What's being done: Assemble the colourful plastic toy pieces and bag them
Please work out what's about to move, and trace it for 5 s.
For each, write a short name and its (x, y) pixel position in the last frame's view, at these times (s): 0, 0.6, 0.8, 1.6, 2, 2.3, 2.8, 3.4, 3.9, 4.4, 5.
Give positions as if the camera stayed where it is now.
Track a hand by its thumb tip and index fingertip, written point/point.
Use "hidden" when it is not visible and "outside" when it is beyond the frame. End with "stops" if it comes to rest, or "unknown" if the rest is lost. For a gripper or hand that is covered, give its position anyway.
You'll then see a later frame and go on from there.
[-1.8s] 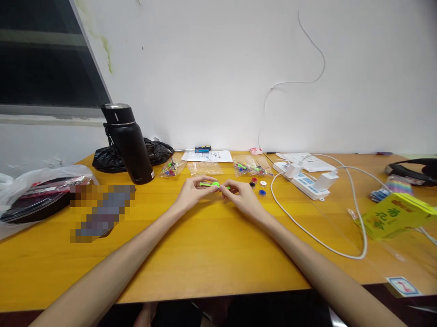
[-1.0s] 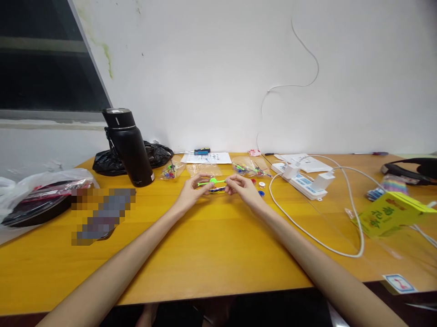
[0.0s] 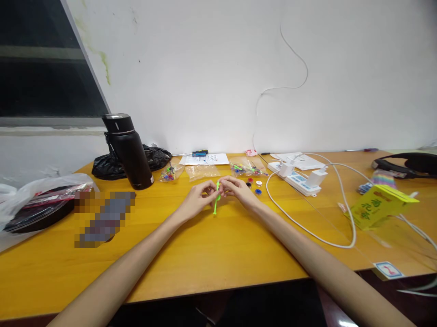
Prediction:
green plastic spinner arrow with hub: (218, 196) (172, 197) (169, 201) (170, 205) stops
yellow plastic disc: hidden (245, 191) (245, 191) (243, 192) (219, 191) (210, 189) (205, 184) (200, 177) (203, 178) (210, 181) (209, 183)
yellow plastic arrow: hidden hidden hidden hidden hidden hidden (218, 194) (217, 184) (213, 176) (210, 180) (210, 183)
left hand: (221, 193)/(220, 196) (174, 190)/(169, 195) (172, 195)/(165, 200) (213, 192)/(210, 203) (218, 193)/(219, 190) (216, 190)/(214, 187) (208, 182)/(208, 179) (195, 174)/(202, 172) (196, 176)/(204, 173) (204, 178)/(212, 175) (215, 184)/(215, 176)
right hand: (222, 181)/(220, 184) (217, 190)/(213, 195) (214, 195)/(212, 200) (242, 194)/(240, 192) (220, 194)/(216, 190) (219, 195)/(215, 189) (228, 193)/(227, 194) (227, 181)/(227, 180) (223, 185)/(221, 181) (219, 188)/(221, 187) (216, 191)/(216, 191)

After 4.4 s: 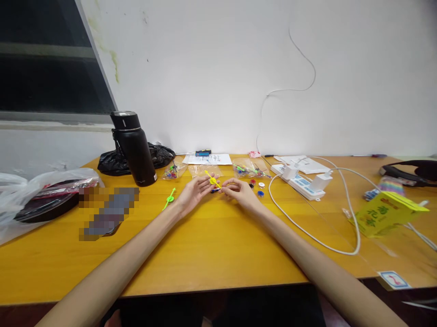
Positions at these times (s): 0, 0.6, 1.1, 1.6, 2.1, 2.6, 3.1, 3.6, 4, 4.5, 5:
yellow plastic disc: (212, 181) (211, 182) (209, 179) (177, 180) (162, 201) stops
yellow plastic arrow: (213, 180) (212, 182) (209, 179) (178, 180) (162, 201) (166, 193) (163, 196) (159, 199) stops
blue plastic disc: (261, 193) (261, 193) (261, 193) (261, 193) (261, 193) (261, 193) (256, 192) (252, 190) (219, 194) (211, 187) (211, 182)
blue plastic arrow: (219, 192) (219, 192) (219, 192) (219, 192) (219, 192) (219, 192) (219, 192) (219, 192) (220, 190) (221, 190) (219, 177)
left hand: (206, 178)/(215, 175) (217, 183)/(218, 176) (214, 180)/(214, 175) (183, 179)/(183, 175) (167, 201)/(164, 200) (168, 196)/(164, 198) (176, 184)/(174, 182) (216, 188)/(218, 188) (221, 198)/(224, 191) (214, 189)/(215, 184) (212, 184)/(214, 177)
right hand: (221, 188)/(223, 187) (219, 191)/(219, 191) (217, 194)/(214, 193) (217, 201)/(213, 203) (217, 212)/(208, 213) (220, 209)/(211, 211) (256, 187)/(256, 187) (250, 189)/(247, 187) (219, 198)/(214, 196) (228, 191)/(226, 191) (227, 183)/(228, 187)

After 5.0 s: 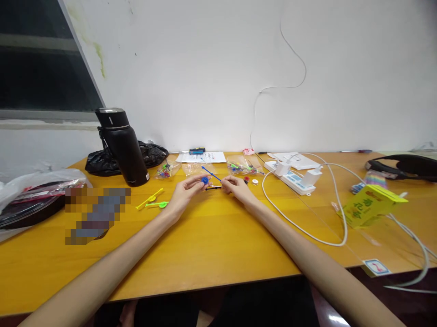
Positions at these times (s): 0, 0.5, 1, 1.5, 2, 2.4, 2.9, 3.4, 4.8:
blue plastic disc: (204, 180) (203, 180) (204, 180) (204, 179) (205, 179) (204, 179) (202, 181) (202, 181) (171, 185)
blue plastic arrow: (212, 174) (204, 179) (204, 178) (204, 178) (206, 178) (205, 179) (201, 180) (201, 180) (171, 187)
left hand: (205, 182)/(207, 174) (207, 184)/(207, 175) (204, 180)/(207, 175) (204, 180)/(207, 175) (207, 184)/(207, 177) (207, 183)/(207, 175) (205, 183)/(205, 178) (206, 183)/(206, 179) (174, 186)/(171, 192)
right hand: (221, 181)/(221, 185) (214, 185)/(217, 189) (216, 184)/(217, 185) (216, 185)/(215, 182) (214, 186)/(216, 185) (214, 188)/(215, 187) (210, 193)/(212, 191) (208, 194)/(211, 193) (207, 203)/(208, 202)

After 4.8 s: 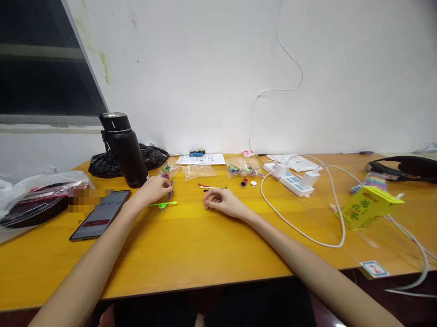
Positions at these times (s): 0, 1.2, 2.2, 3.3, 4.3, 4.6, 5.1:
black plastic disc: (243, 183) (242, 183) (203, 189) (201, 186) stops
black plastic arrow: (216, 189) (216, 189) (214, 188) (204, 180) (201, 183) (200, 183) (199, 185)
left hand: (173, 187)/(170, 193) (206, 195)/(200, 203) (206, 191)/(205, 185) (203, 187)/(202, 183) (207, 189)/(207, 182) (205, 188)/(206, 183) (204, 188)/(203, 185)
right hand: (204, 204)/(205, 203) (243, 183)/(240, 182) (223, 190)/(221, 190) (211, 193)/(211, 189) (210, 192)/(209, 193) (208, 194)/(207, 195) (206, 197)/(205, 198)

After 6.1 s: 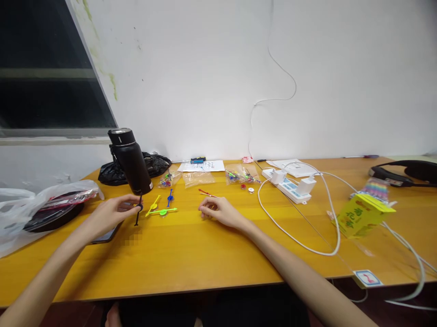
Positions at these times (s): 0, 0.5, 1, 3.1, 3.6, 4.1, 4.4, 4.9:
black plastic disc: (140, 206) (140, 216) stops
black plastic arrow: (139, 208) (140, 217) (141, 209) stops
white plastic disc: (251, 190) (251, 190) hidden (212, 206) (212, 206) (210, 201) (205, 198) (206, 196)
left hand: (143, 209)/(142, 205) (145, 214)/(142, 215) (155, 192)/(154, 194) (210, 201)/(211, 201) (210, 201)/(212, 200) (206, 196)/(208, 194) (203, 193)/(205, 191) (204, 193)/(206, 190)
right hand: (199, 209)/(200, 212) (209, 200)/(208, 205) (245, 184)/(245, 186) unknown

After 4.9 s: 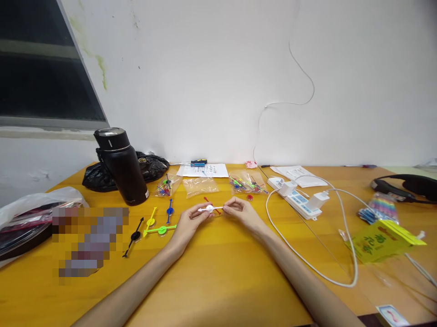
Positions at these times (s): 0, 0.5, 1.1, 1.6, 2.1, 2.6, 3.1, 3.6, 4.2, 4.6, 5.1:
white plastic disc: (210, 208) (210, 207) (207, 207) (209, 212) (212, 212) (193, 207) (143, 247) stops
white plastic arrow: (210, 209) (209, 208) (205, 208) (209, 212) (212, 213) (193, 208) (142, 250) (140, 245) (139, 250) stops
red plastic disc: (250, 197) (250, 197) (250, 197) (250, 197) (250, 197) (250, 197) (250, 197) (250, 197) (230, 206) (215, 212) (210, 205)
red plastic arrow: (208, 202) (208, 202) (208, 202) (208, 202) (208, 202) (208, 202) (208, 202) (208, 202) (208, 202) (208, 202) (216, 209)
left hand: (212, 212)/(213, 204) (213, 212)/(212, 203) (210, 209)/(209, 204) (212, 215)/(213, 208) (213, 215)/(214, 205) (195, 210)/(192, 203) (148, 248)/(145, 241) (143, 244)/(140, 240) (211, 231)/(213, 228) (218, 214)/(216, 211) (214, 209)/(211, 207)
right hand: (224, 207)/(226, 207) (222, 208)/(221, 206) (217, 214)/(215, 214) (219, 218)/(216, 218) (213, 227)/(211, 228) (217, 219)/(216, 222) (218, 222)/(215, 223) (229, 208)/(225, 209) (245, 204)/(238, 202) (219, 218)/(215, 213) (222, 213)/(217, 210)

